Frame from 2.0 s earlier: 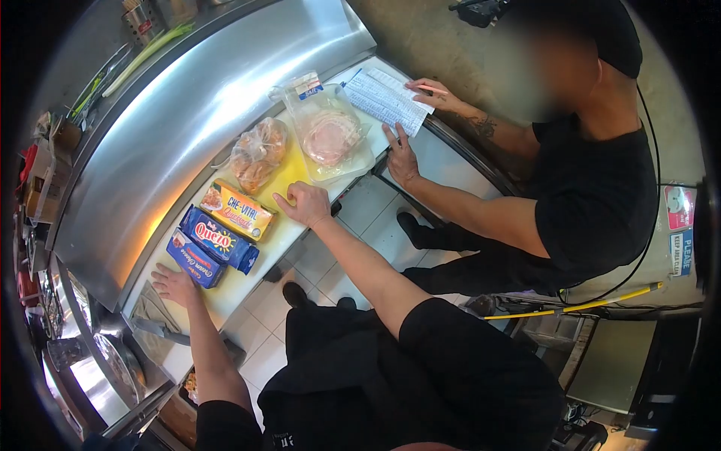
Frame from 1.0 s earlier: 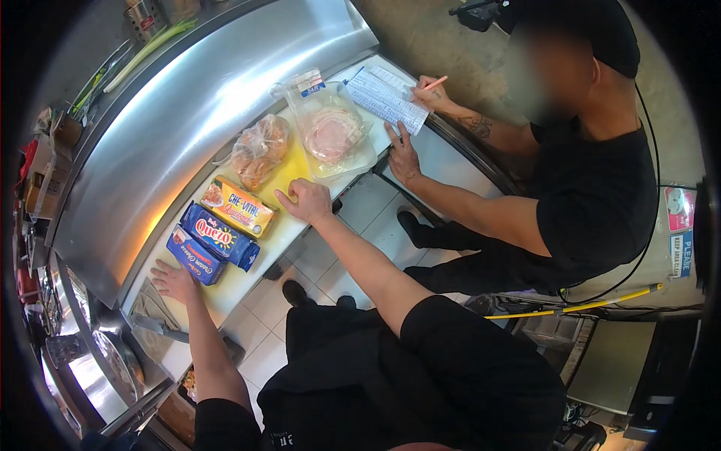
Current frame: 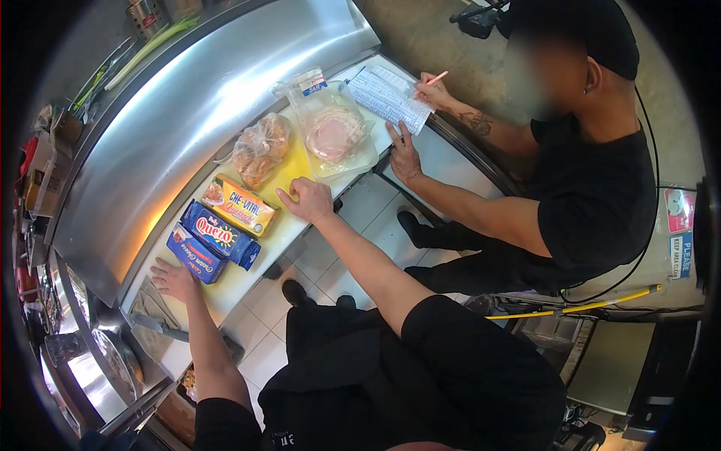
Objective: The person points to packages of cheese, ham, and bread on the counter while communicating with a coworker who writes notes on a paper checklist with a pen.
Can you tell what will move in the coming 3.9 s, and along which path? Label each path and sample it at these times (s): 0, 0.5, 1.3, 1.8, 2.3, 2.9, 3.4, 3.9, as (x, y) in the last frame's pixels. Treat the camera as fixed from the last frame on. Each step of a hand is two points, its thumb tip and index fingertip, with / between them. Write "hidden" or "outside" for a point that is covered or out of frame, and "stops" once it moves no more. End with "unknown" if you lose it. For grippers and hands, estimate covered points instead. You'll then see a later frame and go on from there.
right hand: (279, 193)/(295, 195) (279, 193)/(296, 196) (279, 193)/(296, 195) (279, 193)/(296, 196) (280, 193)/(296, 196) (279, 193)/(296, 195) (279, 193)/(296, 196) (300, 183)/(305, 186)

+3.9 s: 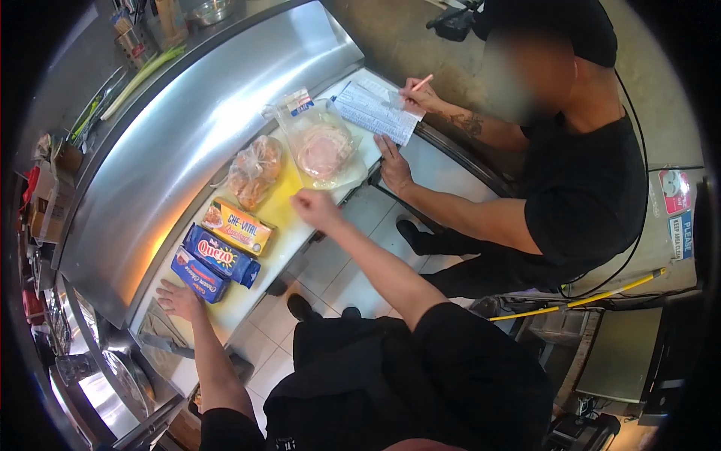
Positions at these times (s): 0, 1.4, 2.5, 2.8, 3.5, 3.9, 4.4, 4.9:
right hand: (294, 203)/(298, 204) (272, 211)/(284, 218) stops

